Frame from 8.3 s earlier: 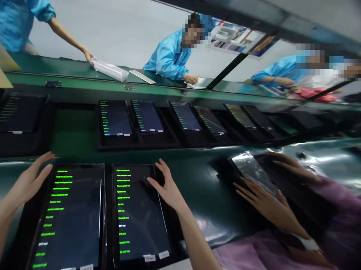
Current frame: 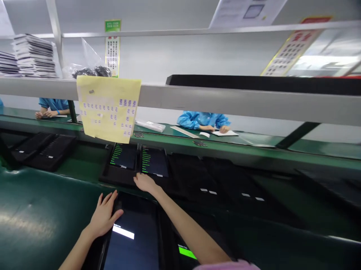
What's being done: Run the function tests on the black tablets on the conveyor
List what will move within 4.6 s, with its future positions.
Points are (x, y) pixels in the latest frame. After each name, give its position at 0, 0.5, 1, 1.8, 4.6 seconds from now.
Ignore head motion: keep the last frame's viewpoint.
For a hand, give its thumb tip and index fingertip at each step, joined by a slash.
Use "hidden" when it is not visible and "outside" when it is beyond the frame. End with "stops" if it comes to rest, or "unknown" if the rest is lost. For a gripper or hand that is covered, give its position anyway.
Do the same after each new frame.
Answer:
black tablet: (154, 161) (163, 159) stops
black foam tray: (138, 167) (152, 164) stops
left hand: (122, 211)/(117, 194) (67, 159)/(58, 156) unknown
right hand: (137, 184)/(139, 180) (164, 199)/(160, 193) outside outside outside

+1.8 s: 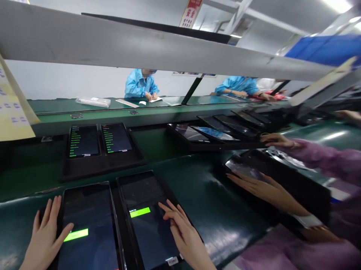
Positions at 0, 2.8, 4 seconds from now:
black tablet: (89, 229) (89, 229) (89, 241)
left hand: (68, 223)/(60, 198) outside/(28, 258) outside/(37, 262)
right hand: (172, 223)/(165, 225) (181, 225)/(175, 218) outside/(119, 238)

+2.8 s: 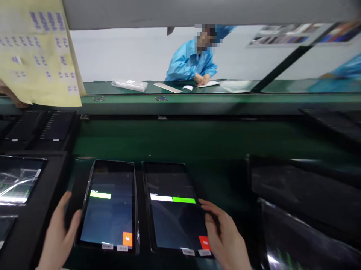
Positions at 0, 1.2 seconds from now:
left hand: (77, 210)/(69, 194) (86, 211)/(74, 199)
right hand: (206, 216)/(201, 209) (135, 226)/(137, 206)

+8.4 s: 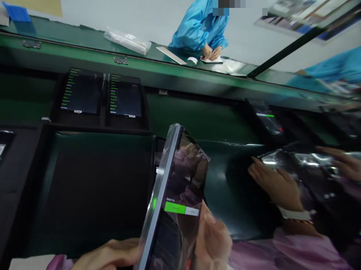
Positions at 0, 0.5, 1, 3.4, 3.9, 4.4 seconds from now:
black tablet: (175, 206) (152, 200) (132, 195) (94, 127) (110, 95) (110, 95)
black foam tray: (138, 195) (138, 195) (138, 195) (83, 134) (134, 101) (134, 101)
black tablet: (82, 92) (82, 92) (82, 92) (163, 88) (98, 163) (80, 185)
black tablet: (125, 96) (125, 96) (125, 96) (284, 85) (172, 159) (143, 178)
black foam tray: (104, 101) (104, 101) (104, 101) (211, 122) (137, 169) (112, 184)
left hand: (116, 269)/outside (95, 259)/(136, 242) (31, 209)/(34, 189) (101, 149)/(83, 126) (88, 121)/(75, 108) (62, 127)/(64, 127)

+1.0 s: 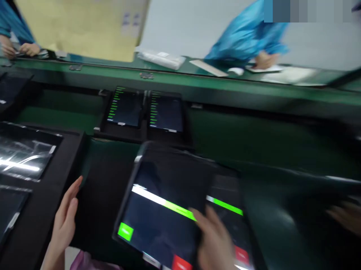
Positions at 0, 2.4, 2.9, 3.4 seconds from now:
black tablet: (166, 206) (133, 134) (153, 107) (153, 107)
black foam tray: (158, 210) (120, 139) (174, 113) (174, 113)
black tablet: (125, 107) (227, 107) (136, 168) (110, 186)
black tablet: (166, 113) outside (219, 176) (175, 193)
black foam tray: (145, 116) (230, 131) (177, 167) (140, 192)
left hand: (74, 198)/(77, 181) (130, 155)/(117, 132) (123, 128)/(112, 116) (102, 132)/(101, 131)
right hand: (176, 202)/(171, 189) (241, 149)/(237, 146) unknown

